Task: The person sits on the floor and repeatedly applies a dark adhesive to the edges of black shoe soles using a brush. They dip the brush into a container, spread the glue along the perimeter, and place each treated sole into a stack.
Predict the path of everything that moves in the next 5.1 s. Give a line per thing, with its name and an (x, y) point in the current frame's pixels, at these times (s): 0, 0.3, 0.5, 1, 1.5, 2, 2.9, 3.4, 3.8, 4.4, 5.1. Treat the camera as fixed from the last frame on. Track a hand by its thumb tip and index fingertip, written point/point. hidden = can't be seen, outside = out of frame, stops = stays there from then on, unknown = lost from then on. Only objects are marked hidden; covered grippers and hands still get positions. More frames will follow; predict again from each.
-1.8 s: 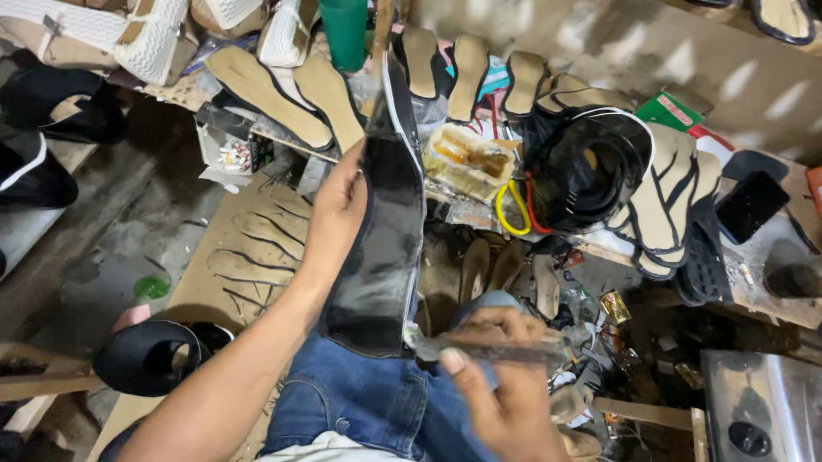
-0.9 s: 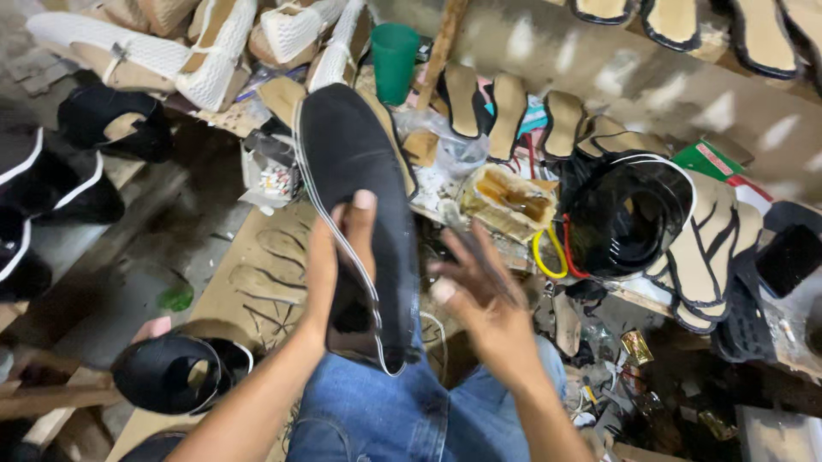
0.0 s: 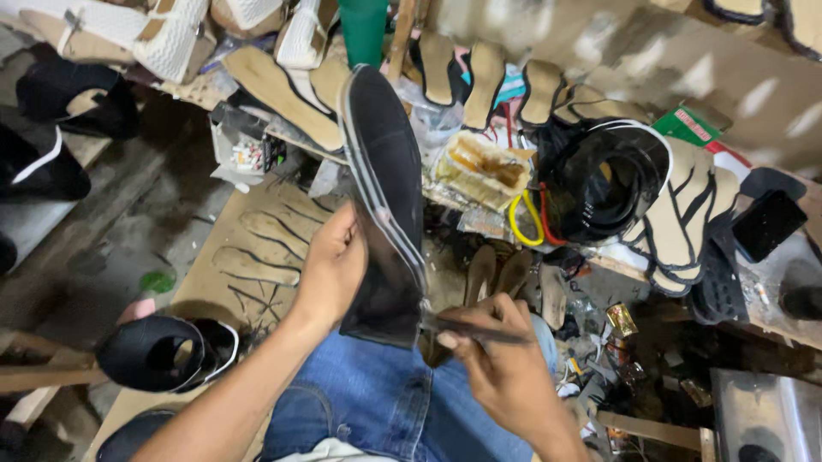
glue brush: (475, 331) (421, 295) (406, 263) (303, 270) (281, 293) (306, 288) (573, 226) (671, 256) (709, 392) (510, 152) (554, 170)
black shoe upper with white trim: (383, 212) (292, 223) (260, 195) (137, 377) outside outside (129, 427) hidden hidden hidden hidden
black shoe upper with white trim: (606, 180) (606, 180) (606, 180) hidden hidden hidden (612, 180) (693, 169) (564, 199) (201, 341) (329, 316)
left hand: (378, 217)/(387, 208) (295, 239)/(321, 231) (270, 237)/(278, 204) (132, 402)/(119, 392) outside outside (193, 349)/(189, 343) (461, 302)/(470, 277) (497, 271)/(504, 228) (297, 338)/(289, 318) (341, 262)/(335, 236)
right hand: (454, 334)/(456, 312) (366, 353)/(449, 253) (328, 303)/(425, 221) (275, 298)/(307, 231) (257, 317)/(277, 257) (280, 308)/(306, 254) (526, 220)/(612, 195) (601, 247)/(720, 250) (639, 361)/(758, 360) (490, 169)/(493, 157) (519, 187)/(526, 179)

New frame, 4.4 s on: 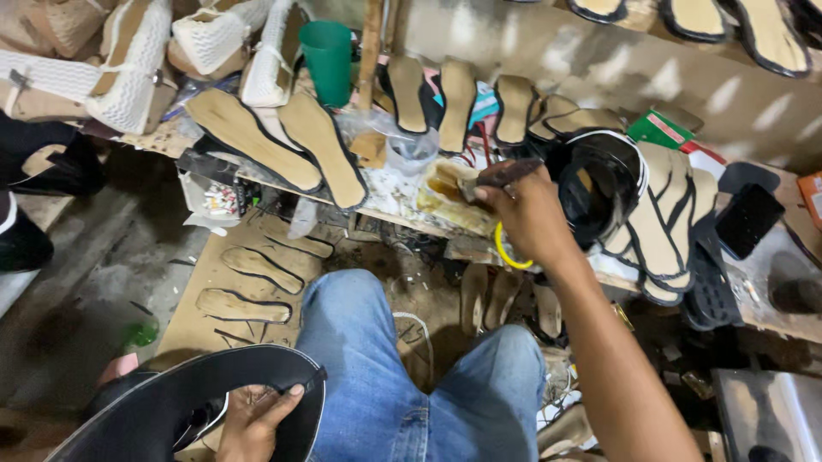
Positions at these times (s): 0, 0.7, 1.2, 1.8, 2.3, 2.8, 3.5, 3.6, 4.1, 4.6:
glue brush: (501, 176) (550, 192) (548, 271) (517, 292) (495, 306) (490, 324) (451, 249) (465, 226) (504, 147) (527, 252)
black shoe upper with white trim: (193, 404) (323, 364) (398, 265) (406, 330) (399, 344) (377, 351) (357, 313) (336, 303) (313, 316) (387, 314)
left hand: (296, 391)/(287, 370) (336, 307)/(327, 280) (413, 280)/(415, 236) (397, 269)/(397, 229) (395, 258)/(399, 229) (378, 233)/(387, 219) (371, 277)/(361, 265) (355, 281)/(348, 269) (337, 287)/(326, 269) (406, 276)/(391, 255)
right hand: (482, 196)/(484, 183) (515, 212)/(521, 203) (514, 276)/(513, 245) (487, 298)/(493, 275) (480, 318)/(472, 299) (477, 319)/(468, 306) (431, 275)/(459, 206) (446, 246)/(456, 196) (484, 163)/(506, 180) (502, 260)/(490, 241)

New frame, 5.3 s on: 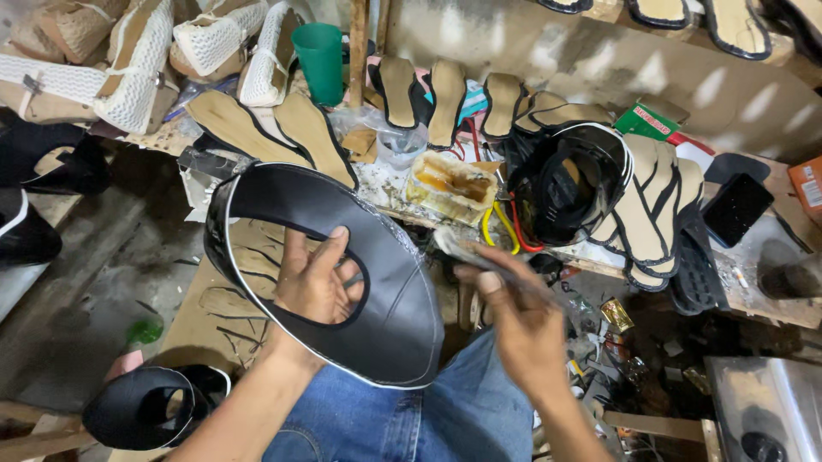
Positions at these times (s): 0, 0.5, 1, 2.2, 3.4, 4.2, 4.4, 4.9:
glue brush: (501, 269) (490, 165) (515, 196) (516, 255) (483, 152) (504, 246) (500, 275) (516, 287)
black shoe upper with white trim: (327, 273) (330, 258) (311, 256) (293, 314) (310, 314) (365, 295) (363, 291) (350, 265)
left hand: (342, 238)/(329, 216) (370, 263)/(371, 263) (361, 255)/(375, 271) (350, 244)/(344, 285) (358, 277)/(348, 297) (393, 268)/(383, 280) (384, 256)/(378, 264) (391, 267)/(374, 261)
right hand: (487, 279)/(482, 252) (466, 184)/(482, 185) (487, 212)/(482, 220) (486, 253)/(481, 243) (463, 174)/(486, 184) (479, 249)/(474, 234) (471, 279)/(465, 262) (478, 281)/(476, 260)

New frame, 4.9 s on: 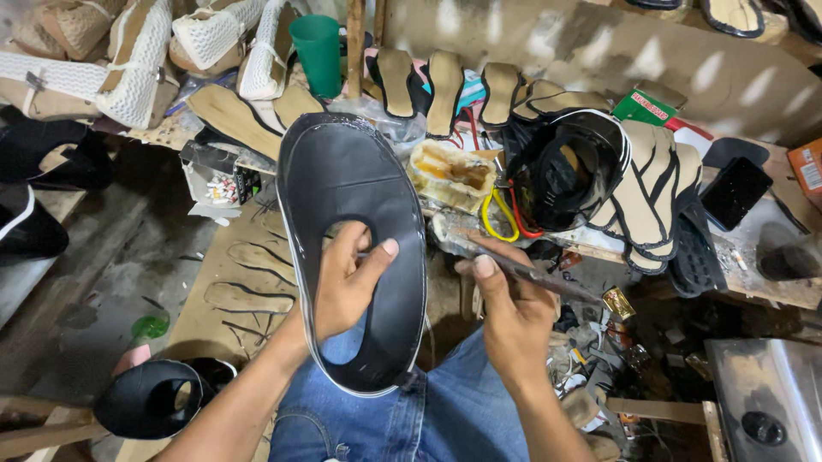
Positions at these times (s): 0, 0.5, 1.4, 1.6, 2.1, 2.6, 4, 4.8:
glue brush: (516, 267) (454, 270) (400, 300) (341, 285) (307, 232) (278, 247) (641, 186) (661, 297)
black shoe upper with white trim: (353, 250) (327, 251) (268, 244) (234, 266) (234, 246) (119, 369) (140, 392) (140, 392)
black shoe upper with white trim: (572, 169) (572, 169) (572, 169) (572, 169) hidden hidden (578, 162) (346, 306)
left hand: (394, 252)/(377, 247) (345, 231)/(342, 231) (272, 240)/(272, 230) (249, 244)/(231, 240) (248, 323)/(241, 284) (92, 349)/(99, 352) (275, 284)/(273, 261) (451, 278)/(476, 262)
right hand: (479, 262)/(477, 242) (418, 280)/(418, 262) (373, 313)/(362, 301) (323, 333)/(360, 249) (266, 291)/(329, 205) (258, 278)/(292, 214) (605, 197)/(686, 173) (639, 296)/(651, 263)

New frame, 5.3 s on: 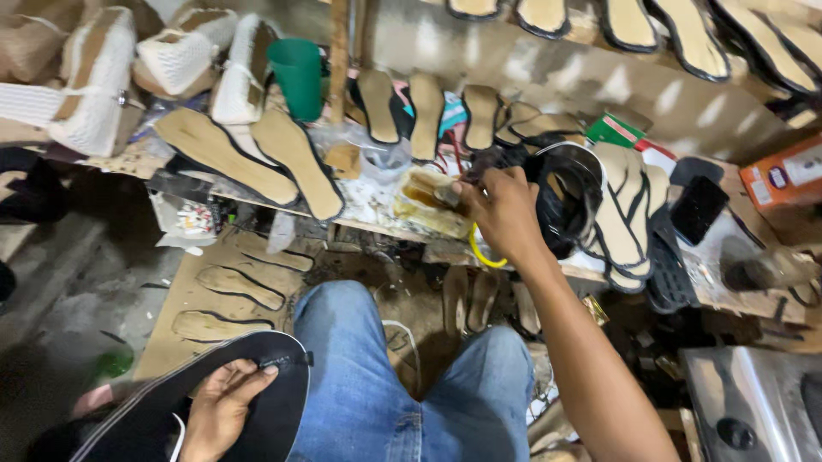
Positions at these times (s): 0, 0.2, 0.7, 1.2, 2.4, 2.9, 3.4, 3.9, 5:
glue brush: (475, 173) (462, 170) (522, 217) (507, 333) (511, 244) (488, 154) (522, 249) (506, 274) (448, 170)
black shoe upper with white trim: (205, 400) (226, 396) (331, 336) (414, 347) (336, 350) (312, 341) (404, 341) (372, 346) (329, 325)
left hand: (266, 370)/(260, 364) (261, 373)/(258, 338) (363, 302)/(356, 250) (374, 306)/(377, 253) (358, 292)/(337, 235) (317, 277)/(312, 248) (402, 277)/(403, 259) (378, 271)/(362, 229) (343, 295)/(341, 298)
right hand: (455, 190)/(474, 194) (449, 186)/(465, 185) (504, 230)/(509, 236) (470, 306)/(467, 280) (484, 252)/(486, 241) (466, 181)/(481, 189) (501, 256)/(501, 241) (482, 285)/(478, 284) (440, 191)/(455, 190)

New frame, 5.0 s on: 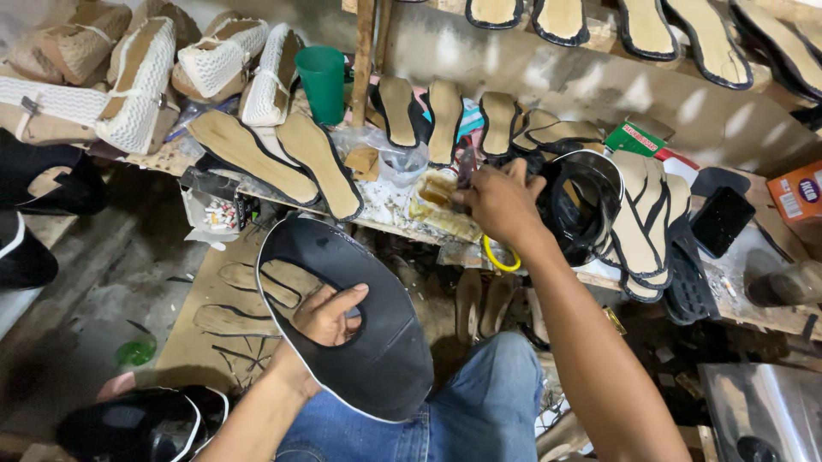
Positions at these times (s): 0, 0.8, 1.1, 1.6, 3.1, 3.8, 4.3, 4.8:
glue brush: (465, 173) (524, 247) (499, 276) (507, 288) (506, 243) (504, 244) (513, 171) (529, 270)
black shoe upper with white trim: (344, 317) (373, 311) (349, 307) (328, 311) (305, 316) (300, 331) (312, 342) (379, 331)
left hand: (358, 291)/(357, 294) (410, 286)/(407, 288) (390, 278)/(382, 281) (384, 312)/(372, 324) (379, 269)/(398, 278) (318, 249)/(332, 287) (332, 294)/(326, 306) (399, 292)/(399, 262)
right hand: (456, 194)/(470, 194) (496, 254)/(492, 240) (477, 287)/(469, 271) (490, 296)/(481, 281) (484, 256)/(483, 242) (479, 256)/(476, 251) (490, 198)/(505, 196) (495, 270)/(488, 255)

